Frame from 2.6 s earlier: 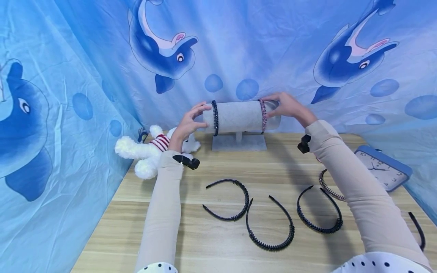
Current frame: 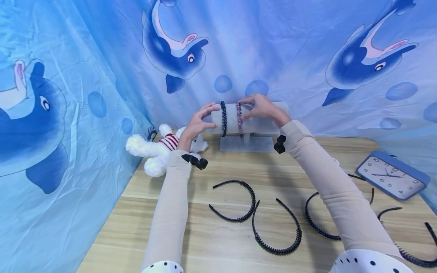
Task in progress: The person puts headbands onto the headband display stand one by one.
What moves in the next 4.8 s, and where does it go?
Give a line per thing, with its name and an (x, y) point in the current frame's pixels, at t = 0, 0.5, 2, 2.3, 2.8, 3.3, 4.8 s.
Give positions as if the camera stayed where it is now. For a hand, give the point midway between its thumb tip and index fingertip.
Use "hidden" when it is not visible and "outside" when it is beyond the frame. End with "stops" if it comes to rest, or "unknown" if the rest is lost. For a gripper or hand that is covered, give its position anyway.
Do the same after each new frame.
pink beaded headband: (240, 118) (233, 117) stops
black toothed headband: (253, 198) (253, 198) (253, 198) (253, 198) (253, 198) (251, 195) (250, 166)
right hand: (237, 109) (230, 109) (238, 152) (247, 178) (249, 196) (247, 198) (257, 164)

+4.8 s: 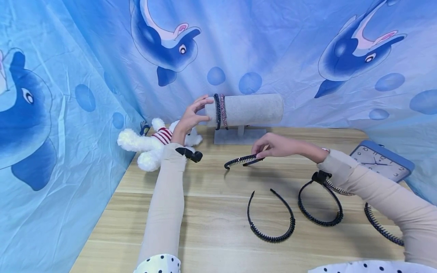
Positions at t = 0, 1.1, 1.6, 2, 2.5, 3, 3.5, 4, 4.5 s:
black toothed headband: (244, 159) (296, 129) (317, 118) (319, 109) (308, 105) (297, 103) (290, 104) (284, 105) (283, 105)
right hand: (252, 158) (295, 127) (315, 116) (315, 104) (303, 98) (293, 95) (286, 96) (281, 96) (280, 97)

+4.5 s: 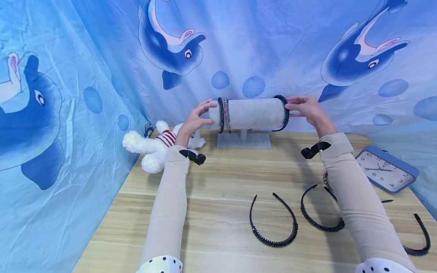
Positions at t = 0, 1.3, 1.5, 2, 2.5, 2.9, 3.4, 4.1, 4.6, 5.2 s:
black toothed headband: (286, 109) (283, 109) (281, 109) (274, 110) (271, 110) (268, 110) (263, 111) (253, 112) (244, 112) (240, 112)
right hand: (283, 101) (281, 104) (278, 104) (272, 103) (267, 103) (265, 104) (260, 105) (250, 106) (242, 106) (236, 106)

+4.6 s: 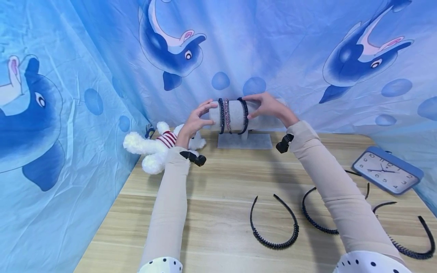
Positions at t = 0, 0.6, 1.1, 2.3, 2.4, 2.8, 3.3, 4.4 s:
black toothed headband: (277, 246) (277, 246) (277, 246) (277, 246) (277, 246) (277, 246) (277, 246) (270, 222)
right hand: (243, 107) (237, 107) (234, 107) (240, 131) (241, 140) (250, 187) (252, 223) (255, 199)

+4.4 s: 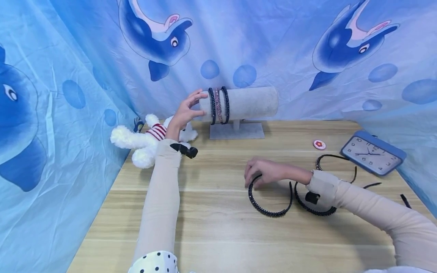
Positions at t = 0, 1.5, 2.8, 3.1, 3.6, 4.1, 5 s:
black toothed headband: (262, 210) (265, 180) (307, 114) (308, 107) (297, 101) (289, 97) (277, 100)
right hand: (247, 189) (273, 159) (308, 118) (308, 111) (296, 101) (286, 95) (275, 96)

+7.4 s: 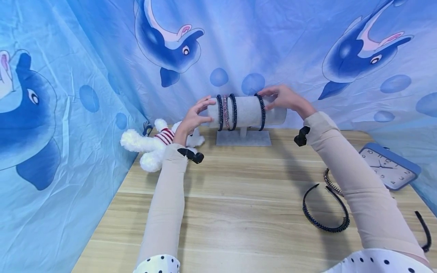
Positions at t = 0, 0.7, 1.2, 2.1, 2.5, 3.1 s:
black toothed headband: (263, 110) (250, 111) (242, 111) stops
right hand: (259, 100) (246, 102) (239, 102) (240, 104) (255, 120) (286, 176)

